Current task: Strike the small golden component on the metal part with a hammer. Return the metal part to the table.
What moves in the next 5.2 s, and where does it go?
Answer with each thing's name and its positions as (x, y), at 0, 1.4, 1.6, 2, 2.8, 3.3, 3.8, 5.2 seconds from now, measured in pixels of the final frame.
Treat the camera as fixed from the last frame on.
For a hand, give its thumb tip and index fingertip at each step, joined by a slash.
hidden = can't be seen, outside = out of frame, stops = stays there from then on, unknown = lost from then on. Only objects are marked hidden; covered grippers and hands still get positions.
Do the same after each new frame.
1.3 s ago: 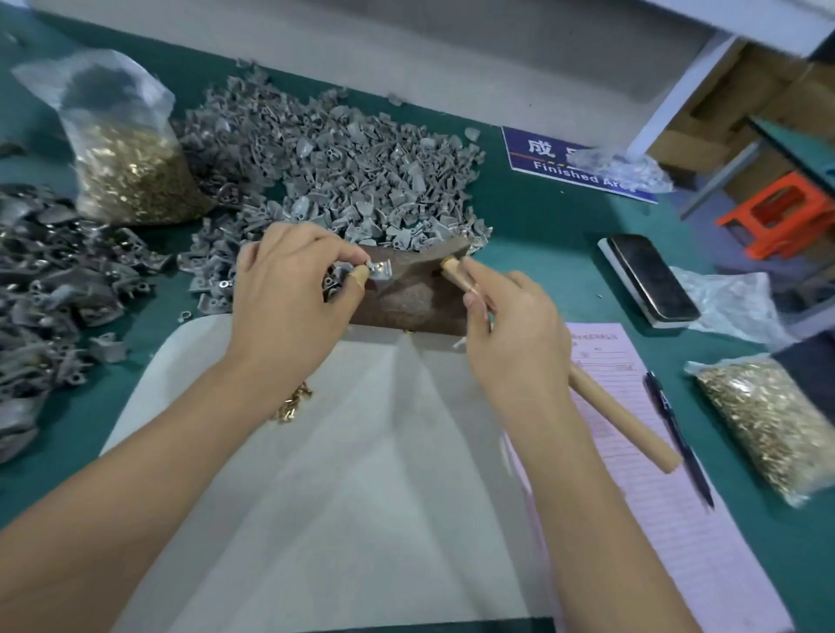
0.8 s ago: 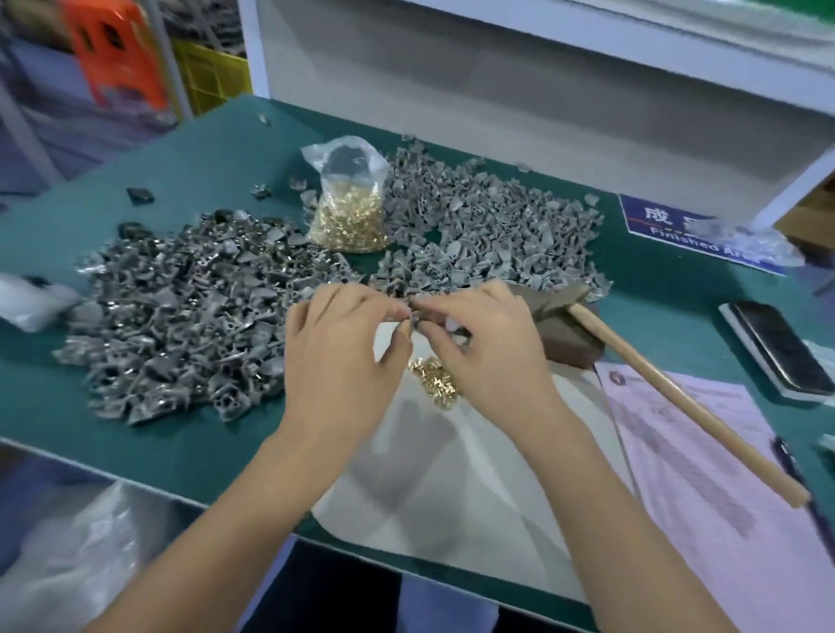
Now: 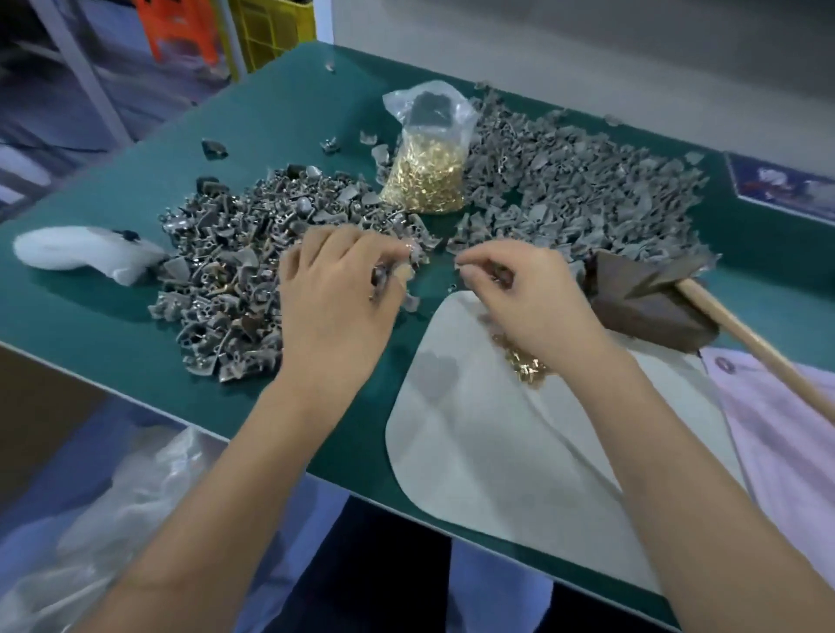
small gray metal part: hidden (618, 255) (633, 235) (644, 270) (647, 281) (632, 289) (629, 294) (633, 298)
small golden rivet: hidden (558, 367) (592, 341) (662, 288) (682, 275) (642, 286) (637, 289) (637, 293)
left hand: (396, 268)/(398, 256) (618, 258)/(618, 255) (633, 244)/(644, 227) (633, 267)/(645, 260) (638, 281)/(642, 264) (624, 287)/(629, 277) (621, 293)/(631, 286) (632, 294)/(631, 290)
right hand: (466, 266)/(455, 259) (570, 369)/(566, 363) (611, 343)/(620, 339) (667, 294)/(669, 280) (688, 284)/(688, 272) (651, 292)/(648, 287) (644, 294)/(642, 291) (650, 297)/(640, 305)

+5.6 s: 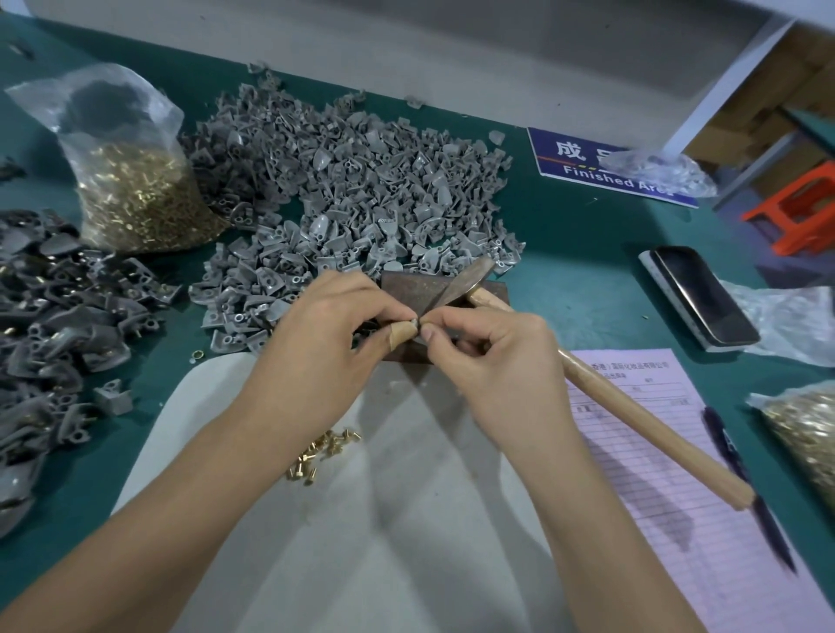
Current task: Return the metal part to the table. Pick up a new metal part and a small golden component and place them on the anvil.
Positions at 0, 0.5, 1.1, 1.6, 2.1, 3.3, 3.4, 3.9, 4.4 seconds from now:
wooden-handled hammer: (591, 385) (610, 396) (617, 386) (611, 392) (597, 389) (584, 400) (591, 410) (589, 411) (588, 399)
left hand: (415, 327)/(416, 321) (409, 312)/(408, 306) (406, 316)/(408, 308) (411, 316)/(409, 311) (404, 318)/(404, 312) (396, 313)/(403, 306) stops
right hand: (430, 331)/(424, 337) (516, 318)/(515, 310) (511, 307)/(504, 257) (510, 311)/(501, 262) (490, 321)/(476, 276) (492, 318)/(482, 270) (494, 318)/(484, 270) (492, 322)/(483, 275) (500, 316)/(496, 271)

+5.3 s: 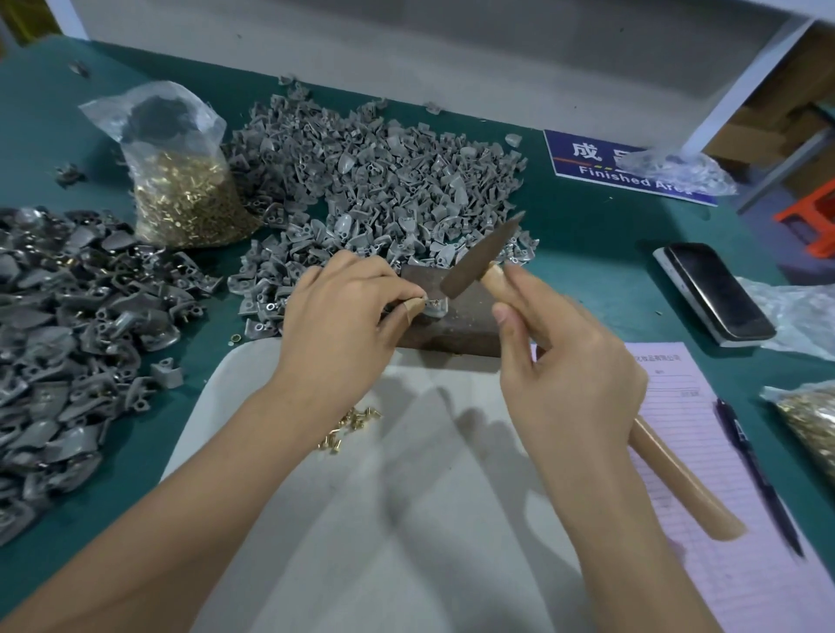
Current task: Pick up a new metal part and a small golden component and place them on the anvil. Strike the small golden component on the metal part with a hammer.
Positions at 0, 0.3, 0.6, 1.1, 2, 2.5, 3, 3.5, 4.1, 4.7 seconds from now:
wooden-handled hammer: (603, 393) (592, 403) (584, 411) (572, 399) (572, 399) (572, 399) (572, 399) (590, 419) (579, 416) (580, 423)
small gray metal part: (434, 307) (430, 307) (348, 320) (11, 370) hidden hidden hidden hidden hidden hidden
small gray metal part: hidden hidden hidden hidden hidden hidden hidden (391, 308) (410, 249) (421, 257)
left hand: (418, 302)/(422, 296) (415, 294)/(417, 297) (337, 326)/(345, 326) outside (303, 352)/(326, 344) (345, 322)/(356, 294) (350, 318)/(346, 318) (381, 290)/(389, 290) (401, 237)/(408, 226) (415, 260)/(422, 251)
right hand: (512, 304)/(515, 265) (511, 306)/(513, 296) (420, 312)/(423, 290) (43, 366)/(10, 360) (389, 415)/(381, 394) (379, 413)/(379, 408) (379, 412)/(368, 408) (489, 340)/(474, 322) (491, 289)/(513, 328) (505, 278)/(500, 249)

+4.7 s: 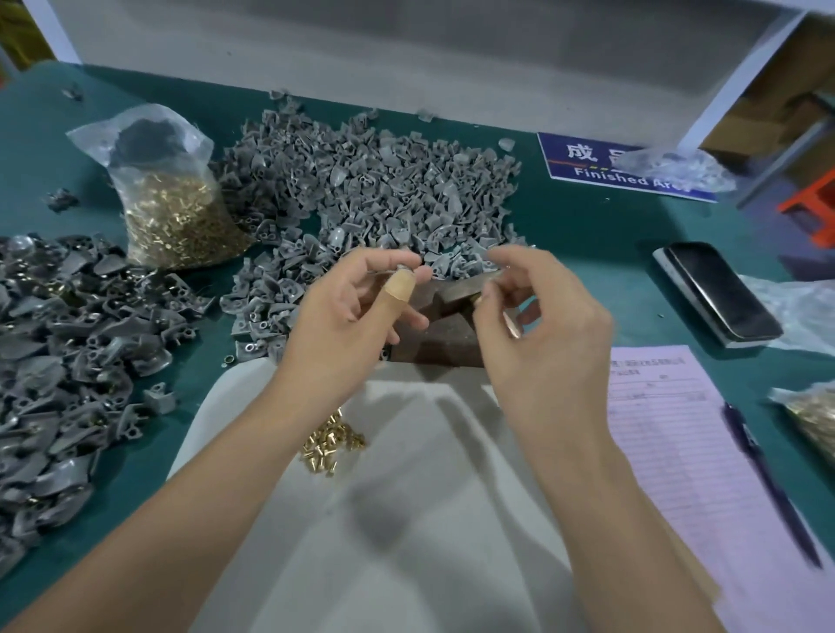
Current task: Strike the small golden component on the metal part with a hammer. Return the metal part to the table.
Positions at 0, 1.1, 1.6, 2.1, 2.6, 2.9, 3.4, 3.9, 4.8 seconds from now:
wooden-handled hammer: (581, 437) (584, 429) (584, 429) (584, 429) (584, 429) (584, 429) (584, 429) (584, 429) (631, 390)
small gray metal part: (412, 271) (427, 301) (433, 300) (435, 321) (424, 318) (423, 319) (423, 319) (424, 320) (432, 316)
small golden rivet: hidden (456, 287) (460, 289) (441, 314) (426, 312) (425, 311) (424, 312) (425, 313) (432, 312)
left hand: (406, 275)/(412, 266) (419, 292)/(440, 275) (417, 293)/(428, 282) (420, 315)/(429, 302) (419, 313)/(421, 300) (418, 314)/(424, 302) (421, 312)/(422, 305) stops
right hand: (498, 290)/(491, 260) (469, 291)/(459, 277) (477, 293)/(462, 270) (454, 305)/(447, 302) (436, 312)/(434, 319) (435, 312)/(430, 319) (438, 312)/(431, 326) (434, 313)/(427, 306) (505, 295)/(503, 274)

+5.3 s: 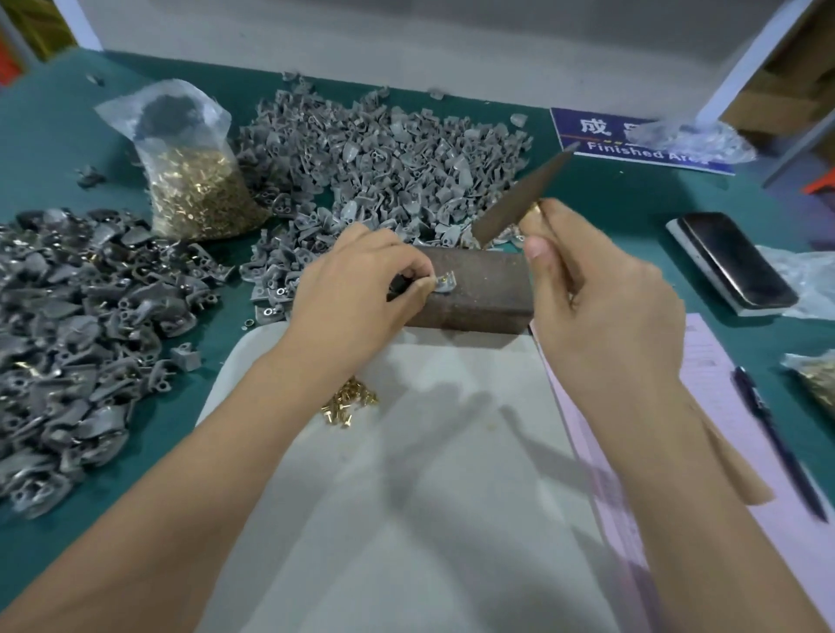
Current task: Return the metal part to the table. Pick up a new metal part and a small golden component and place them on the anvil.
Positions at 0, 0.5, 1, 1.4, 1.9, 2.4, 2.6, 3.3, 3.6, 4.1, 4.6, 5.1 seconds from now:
wooden-handled hammer: (639, 346) (608, 349) (641, 377) (594, 356) (614, 381) stops
small gray metal part: (444, 282) (444, 282) (441, 285) (444, 283) (455, 275) (463, 270) (456, 270) (130, 353) (51, 368) hidden hidden hidden
small golden rivet: (442, 279) (444, 280) (441, 282) (444, 279) (455, 272) (464, 270) (457, 270) hidden hidden hidden hidden hidden
left hand: (437, 275)/(430, 276) (434, 278)/(429, 277) (434, 277)/(429, 277) (432, 276)/(429, 277) (433, 270)/(429, 271) (452, 284)/(449, 261) (454, 283)/(446, 259) (102, 359)/(102, 345) (28, 379)/(15, 355) (195, 348)/(202, 353) (376, 317)/(375, 292) (383, 310)/(381, 306)
right hand: (541, 239)/(539, 204) (507, 258)/(500, 230) (506, 281)/(500, 255) (506, 288)/(523, 279) (492, 269)/(506, 243) (479, 283)/(475, 261) (477, 285)/(468, 254) (155, 365)/(125, 344) (80, 375)/(44, 351) (345, 361)/(337, 356) (382, 394)/(379, 389) (391, 381)/(392, 381)

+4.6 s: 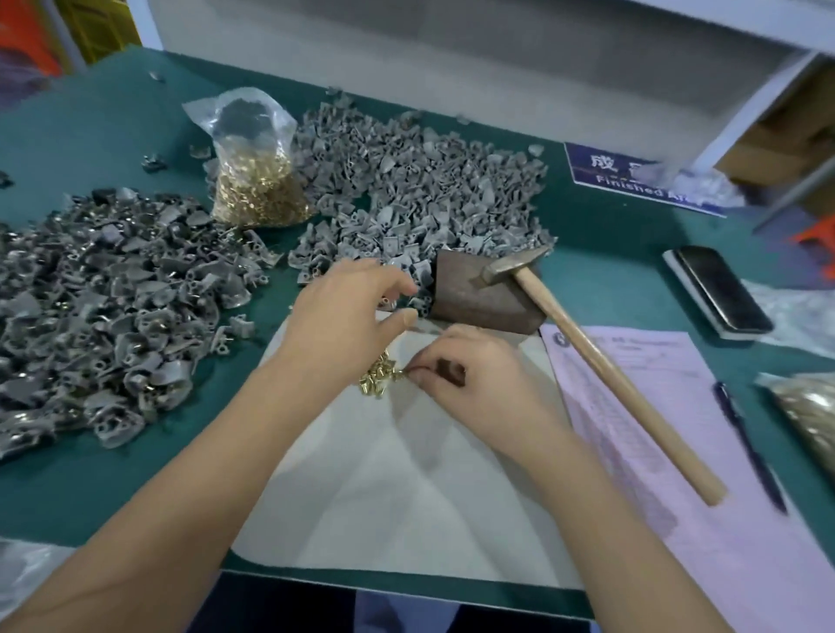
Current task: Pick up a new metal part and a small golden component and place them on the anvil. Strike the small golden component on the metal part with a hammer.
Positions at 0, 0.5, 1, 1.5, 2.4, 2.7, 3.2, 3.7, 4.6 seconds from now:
small gray metal part: hidden hidden (451, 260) (463, 280) (466, 287) stops
small golden rivet: (402, 372) (406, 366) (444, 324) (480, 285) (469, 282) stops
left hand: (411, 306)/(411, 285) (416, 302)/(414, 297) (443, 263)/(466, 247) (455, 278)/(459, 269) (461, 284)/(461, 278) stops
right hand: (411, 373)/(409, 369) (421, 361)/(423, 361) (503, 299)/(497, 298) (488, 284)/(481, 284) (477, 278)/(470, 290) (475, 273)/(469, 278) (474, 280)/(472, 292) (476, 281)/(475, 294) (474, 277)/(472, 286)

